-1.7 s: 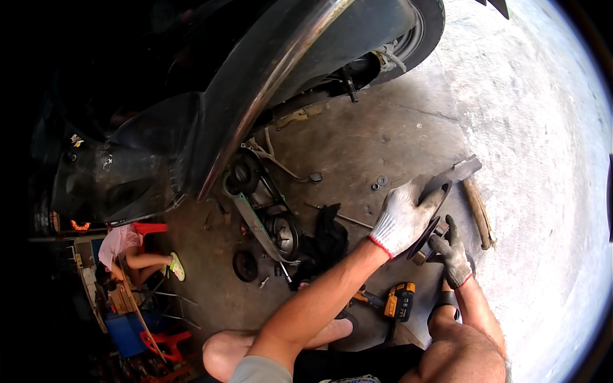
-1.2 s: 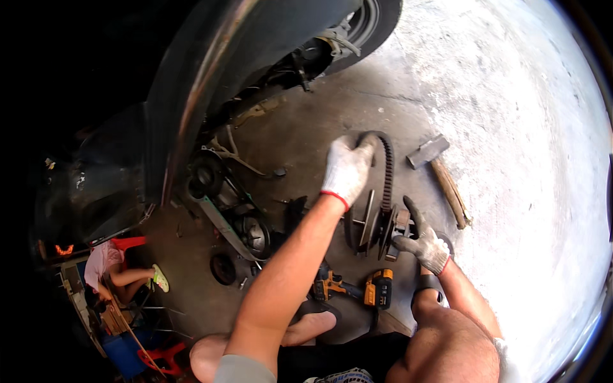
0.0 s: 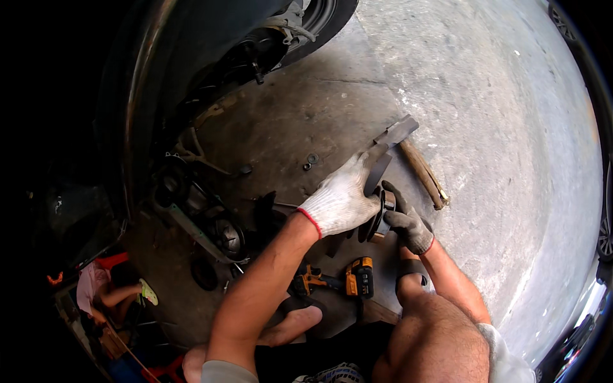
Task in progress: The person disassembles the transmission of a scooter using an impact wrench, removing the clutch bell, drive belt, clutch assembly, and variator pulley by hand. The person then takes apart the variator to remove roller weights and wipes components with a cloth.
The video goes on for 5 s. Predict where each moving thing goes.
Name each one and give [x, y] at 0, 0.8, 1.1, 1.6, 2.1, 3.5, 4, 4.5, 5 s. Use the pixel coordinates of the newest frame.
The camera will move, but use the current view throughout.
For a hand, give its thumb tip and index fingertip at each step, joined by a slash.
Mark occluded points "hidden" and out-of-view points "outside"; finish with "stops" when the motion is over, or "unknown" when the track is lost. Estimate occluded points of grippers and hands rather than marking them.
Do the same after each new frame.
black toothed drive belt: [369, 191] [325, 192] [317, 198] [293, 225] [321, 233] [331, 220] stops
round metal clutch and pulley assembly: [377, 215] [349, 244] [358, 239] [390, 196] [390, 193] [388, 196] [385, 183] [381, 183] [382, 189]
left hand: [376, 194]/[380, 146] [319, 144]/[314, 139] [306, 154]/[299, 148] [269, 186]/[272, 178] [305, 195]/[304, 180] [384, 213]/[371, 192] [365, 172]/[348, 170] [355, 161]/[359, 169] [357, 176]/[374, 176]
right hand: [389, 218]/[384, 186] [365, 263]/[357, 205] [379, 257]/[360, 201] [427, 188]/[397, 178] [419, 186]/[394, 177] [413, 188]/[395, 184] [404, 198]/[406, 191] [401, 192]/[403, 186] [409, 182]/[404, 178]

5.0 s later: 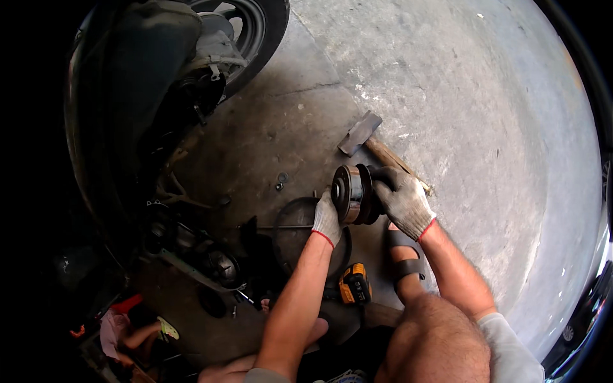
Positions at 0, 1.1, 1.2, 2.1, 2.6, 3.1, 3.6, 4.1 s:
round metal clutch and pulley assembly: [355, 194] [327, 203] [327, 202] [320, 214] [324, 212] [326, 205] [316, 212] [317, 214]
left hand: [330, 186]/[348, 181] [287, 189]/[310, 176] [287, 190]/[311, 177] [294, 207]/[318, 191] [293, 208]/[314, 192] [283, 205]/[305, 186] [274, 206]/[299, 184] [277, 205]/[299, 187]
right hand: [377, 185]/[373, 181] [342, 226]/[350, 194] [342, 226]/[350, 196] [334, 241]/[329, 214] [340, 237]/[338, 205] [349, 230]/[352, 193] [337, 235]/[338, 207] [338, 235]/[339, 211]

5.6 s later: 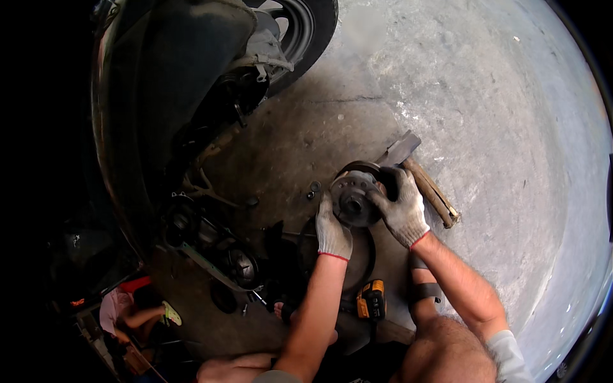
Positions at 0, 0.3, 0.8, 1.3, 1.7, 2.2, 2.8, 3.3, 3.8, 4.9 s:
round metal clutch and pulley assembly: [358, 195] [348, 147] [358, 130] stops
left hand: [326, 191]/[341, 180] [327, 145]/[332, 148] [316, 167]/[316, 166] [209, 207]/[210, 200] [176, 179]/[177, 171] [174, 161]/[176, 154] [169, 168]/[172, 160] [168, 169]/[171, 161] [170, 172]/[174, 164] [187, 189]/[192, 183]
right hand: [375, 190]/[387, 172] [360, 129]/[369, 122] [377, 127]/[382, 116] [271, 171]/[259, 161] [202, 165]/[197, 157] [194, 149]/[194, 143] [192, 149]/[194, 142] [191, 149]/[191, 141] [194, 155]/[195, 151] [198, 166]/[195, 155]

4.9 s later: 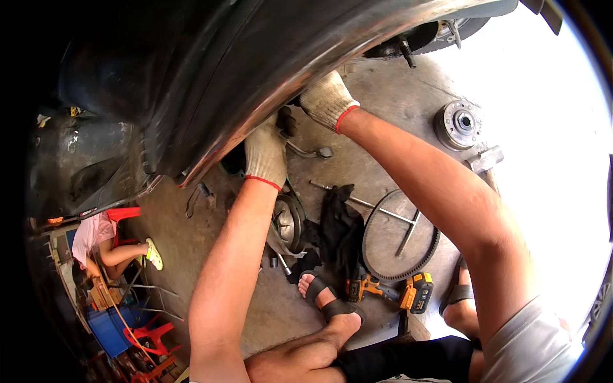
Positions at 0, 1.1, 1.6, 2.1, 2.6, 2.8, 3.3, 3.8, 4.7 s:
variator pulley with roller weights: hidden [301, 272] [275, 302] [269, 298] [260, 295] [259, 296] [260, 294] [249, 294] [250, 299]
dark variator ramp plate: hidden [333, 240] [320, 253] [317, 259] [305, 259] [302, 261] [300, 261] [315, 262] [353, 260]
left hand: [269, 103]/[276, 99] [313, 271]/[309, 255] [290, 290]/[290, 269] [282, 282]/[281, 266] [272, 280]/[276, 266] [274, 280]/[275, 267] [271, 277]/[278, 266] [260, 280]/[261, 267] [252, 294]/[247, 293]
right hand: [291, 83]/[291, 70] [335, 255]/[317, 235] [316, 262]/[307, 245] [309, 273]/[302, 252] [298, 274]/[291, 252] [294, 275]/[288, 253] [294, 274]/[287, 252] [307, 274]/[304, 253] [350, 270]/[344, 254]

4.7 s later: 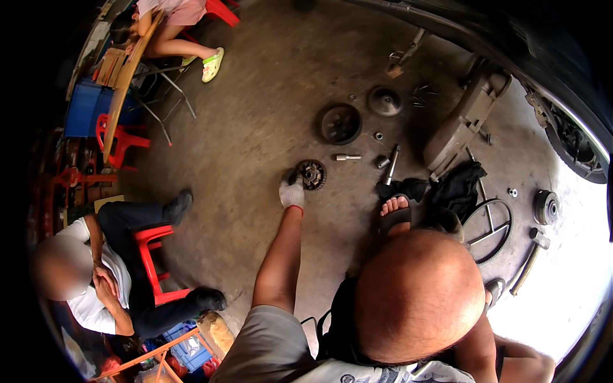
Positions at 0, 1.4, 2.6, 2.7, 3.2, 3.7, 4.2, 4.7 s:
left hand: [302, 173]/[294, 168] [308, 179]/[299, 171] [295, 199]/[285, 202] [298, 198]/[289, 200] [312, 173]/[300, 170] [317, 171]/[304, 168] [312, 174]/[302, 170] [312, 176]/[302, 171]
right hand: [433, 225]/[438, 210] [425, 219]/[427, 209] [443, 215]/[448, 204] [444, 215]/[449, 204] stops

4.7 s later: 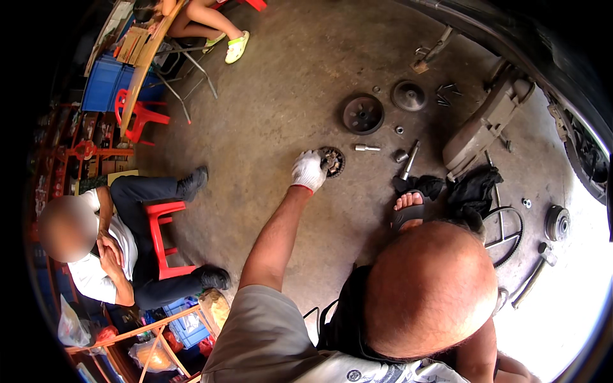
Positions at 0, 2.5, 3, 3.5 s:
dark variator ramp plate: hidden hidden [454, 217] [475, 182]
left hand: [329, 163]/[320, 157] [339, 180]/[329, 162] [336, 172]/[330, 160] [474, 134]/[479, 126]

